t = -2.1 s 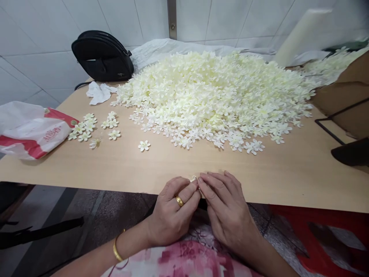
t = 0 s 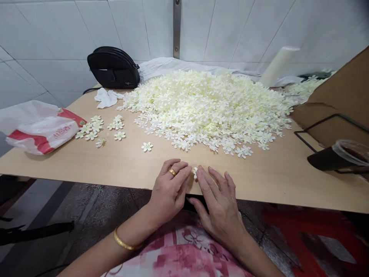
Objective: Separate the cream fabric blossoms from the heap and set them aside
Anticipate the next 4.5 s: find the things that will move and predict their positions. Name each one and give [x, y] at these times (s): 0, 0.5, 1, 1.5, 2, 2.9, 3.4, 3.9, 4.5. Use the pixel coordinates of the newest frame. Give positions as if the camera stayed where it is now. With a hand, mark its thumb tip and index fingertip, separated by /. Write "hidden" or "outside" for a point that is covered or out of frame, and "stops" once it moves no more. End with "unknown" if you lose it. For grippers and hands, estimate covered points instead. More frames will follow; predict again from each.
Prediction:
cream fabric blossom: [195, 173] [193, 175] [210, 157] [195, 122] [196, 113] [200, 114] [195, 119] [198, 115] [199, 119]
left hand: [186, 180]/[196, 171] [187, 183]/[196, 175] [202, 148]/[209, 151] [200, 123]/[204, 122] [198, 114]/[197, 114] [196, 114]/[194, 121] [194, 112]/[194, 123] [201, 116]/[199, 121] [201, 118]/[196, 119]
right hand: [195, 196]/[196, 173] [199, 196]/[193, 177] [213, 159]/[207, 153] [196, 123]/[195, 122] [202, 117]/[196, 111] [203, 111]/[199, 117] [197, 119]/[194, 122] [204, 107]/[194, 114] [204, 109]/[202, 121]

